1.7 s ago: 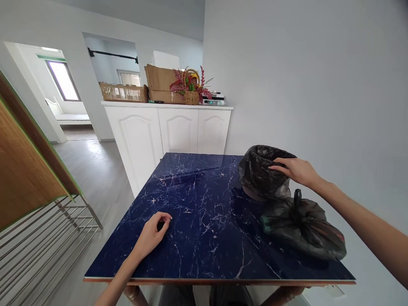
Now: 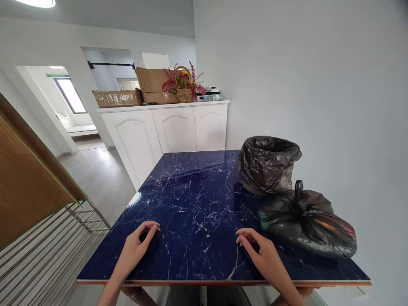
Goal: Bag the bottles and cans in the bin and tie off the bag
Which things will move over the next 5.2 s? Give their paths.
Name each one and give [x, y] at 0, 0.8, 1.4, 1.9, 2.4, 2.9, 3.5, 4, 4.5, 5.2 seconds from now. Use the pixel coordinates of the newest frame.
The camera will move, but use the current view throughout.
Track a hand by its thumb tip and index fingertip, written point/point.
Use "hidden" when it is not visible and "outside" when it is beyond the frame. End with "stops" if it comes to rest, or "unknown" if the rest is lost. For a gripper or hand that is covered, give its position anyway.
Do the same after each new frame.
black plastic bag with handles: [306, 223] [306, 223] [306, 223] [300, 222] [240, 222] [195, 238] [194, 246] [196, 247] [190, 248] [188, 263]
left hand: [157, 226]/[158, 227] [158, 227]/[159, 227] [158, 227]/[159, 228] [157, 227]/[158, 228] [158, 227]/[159, 227] [162, 228]/[164, 227] [187, 227]/[190, 227] [163, 218]/[163, 215] [164, 224]/[168, 219] [161, 276]/[169, 262]
right hand: [241, 236]/[236, 236] [241, 240]/[237, 238] [254, 237]/[250, 232] [304, 222]/[304, 213] [236, 236]/[234, 226] [206, 238]/[198, 235] [207, 239]/[201, 234] [233, 231]/[230, 225] [210, 246]/[205, 241] outside/[220, 279]

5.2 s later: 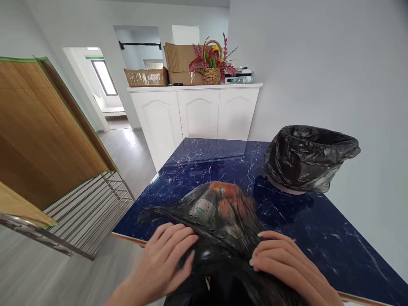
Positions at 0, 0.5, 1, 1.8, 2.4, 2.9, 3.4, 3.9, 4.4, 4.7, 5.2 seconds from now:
black plastic bag with handles: [214, 238] [215, 240] [201, 239] [205, 243] [214, 227] [213, 229] [210, 239] [210, 239] [210, 239] [216, 238] [218, 236]
clear bottle with teal cap: hidden hidden [192, 222] [188, 224] [136, 158] [164, 164] [159, 164] [156, 163] stops
clear bottle with teal cap: hidden hidden [204, 250] [222, 242] [227, 228] [229, 230] [246, 227] [249, 196] [144, 181] [144, 176] [153, 170]
left hand: [183, 244]/[192, 233] [185, 261]/[191, 264] [173, 289]/[171, 289] [182, 239]/[182, 224] [120, 138]/[120, 135] [165, 146]/[162, 145] [162, 158]/[147, 150] [184, 198]/[184, 172] [156, 193]/[150, 183] [155, 183]/[144, 179] [162, 177]/[151, 172]

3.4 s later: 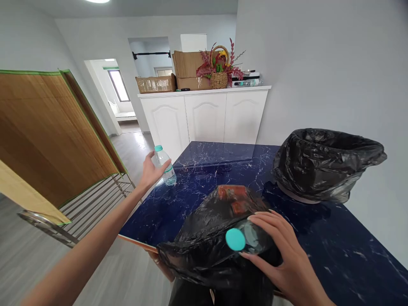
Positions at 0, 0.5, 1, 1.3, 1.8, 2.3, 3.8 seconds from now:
black plastic bag with handles: [217, 242] [217, 242] [217, 242] [221, 246] [223, 244] [230, 245] [235, 237]
clear bottle with teal cap: [254, 237] [255, 205] [149, 184] [151, 178] [160, 172] stops
orange soda can: hidden hidden hidden [238, 208] [238, 208] [240, 212] [147, 195]
left hand: [168, 161]/[155, 153] [188, 204]/[188, 176] [162, 196]/[156, 185] [161, 185]/[151, 181] [168, 180]/[158, 174] [171, 197]/[163, 185] [155, 192]/[146, 184]
right hand: [249, 245]/[248, 220] [243, 223]/[248, 191] [232, 246]/[223, 238] [244, 281]/[227, 282] [260, 246]/[232, 225] [252, 218]/[234, 200] [240, 253]/[227, 252]

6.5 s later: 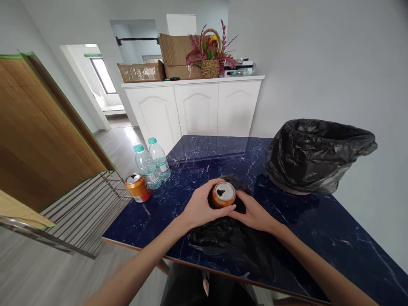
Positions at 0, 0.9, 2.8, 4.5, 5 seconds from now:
black plastic bag with handles: [229, 231] [224, 210] [227, 228] [212, 214] [214, 217]
orange soda can: [222, 196] [115, 208] [120, 201] stops
left hand: [235, 209]/[228, 184] [123, 197]/[107, 195] [211, 186]/[205, 193] [187, 169]/[190, 164] [205, 192]/[204, 174]
right hand: [226, 210]/[223, 190] [230, 212]/[229, 191] [227, 232]/[224, 216] [256, 238]/[242, 212] [260, 189]/[252, 192]

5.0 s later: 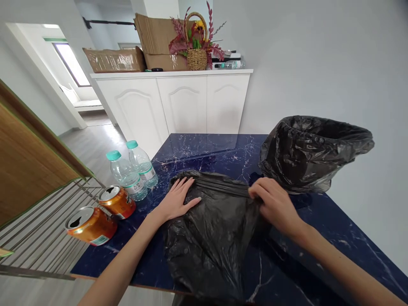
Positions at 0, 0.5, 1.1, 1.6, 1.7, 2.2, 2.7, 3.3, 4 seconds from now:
black plastic bag with handles: [212, 231] [214, 230] [209, 222] [214, 227] [215, 227] [220, 232] [248, 231] [251, 218] [231, 217]
left hand: [200, 201]/[197, 180] [201, 192]/[200, 180] [197, 192]/[196, 178] [196, 193]/[196, 179] [197, 193]/[196, 180] [186, 219]/[193, 203] [184, 243]/[186, 233] [199, 239]/[207, 213] [186, 235]/[197, 215]
right hand: [261, 196]/[253, 200] [257, 207]/[247, 201] [208, 217]/[206, 195] outside/[170, 257] outside/[172, 261] outside/[183, 289] [292, 221]/[277, 219] [209, 224]/[206, 201] [240, 205]/[235, 188]

